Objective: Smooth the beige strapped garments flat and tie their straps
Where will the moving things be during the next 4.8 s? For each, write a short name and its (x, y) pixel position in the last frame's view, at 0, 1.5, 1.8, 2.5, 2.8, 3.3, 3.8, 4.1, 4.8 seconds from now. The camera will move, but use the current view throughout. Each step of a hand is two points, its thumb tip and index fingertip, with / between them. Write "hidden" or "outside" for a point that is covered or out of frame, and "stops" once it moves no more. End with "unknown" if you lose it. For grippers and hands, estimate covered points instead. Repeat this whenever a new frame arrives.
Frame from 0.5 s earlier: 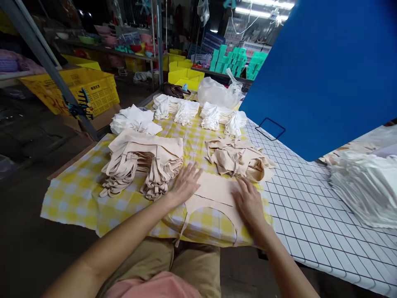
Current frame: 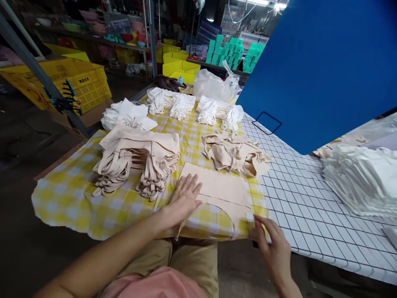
beige strapped garment: (215, 195) (209, 191) (209, 190) (212, 190) (210, 189) (209, 186) stops
left hand: (203, 201)/(202, 184) (241, 228)/(243, 209) (241, 229)/(242, 209) (232, 212)/(229, 219) (228, 201)/(227, 204) (227, 194)/(227, 196) stops
right hand: (254, 223)/(251, 216) (302, 229)/(288, 235) (300, 221)/(291, 226) (237, 218)/(233, 216) (239, 205)/(235, 209) (236, 196)/(236, 200) (235, 195)/(235, 198) stops

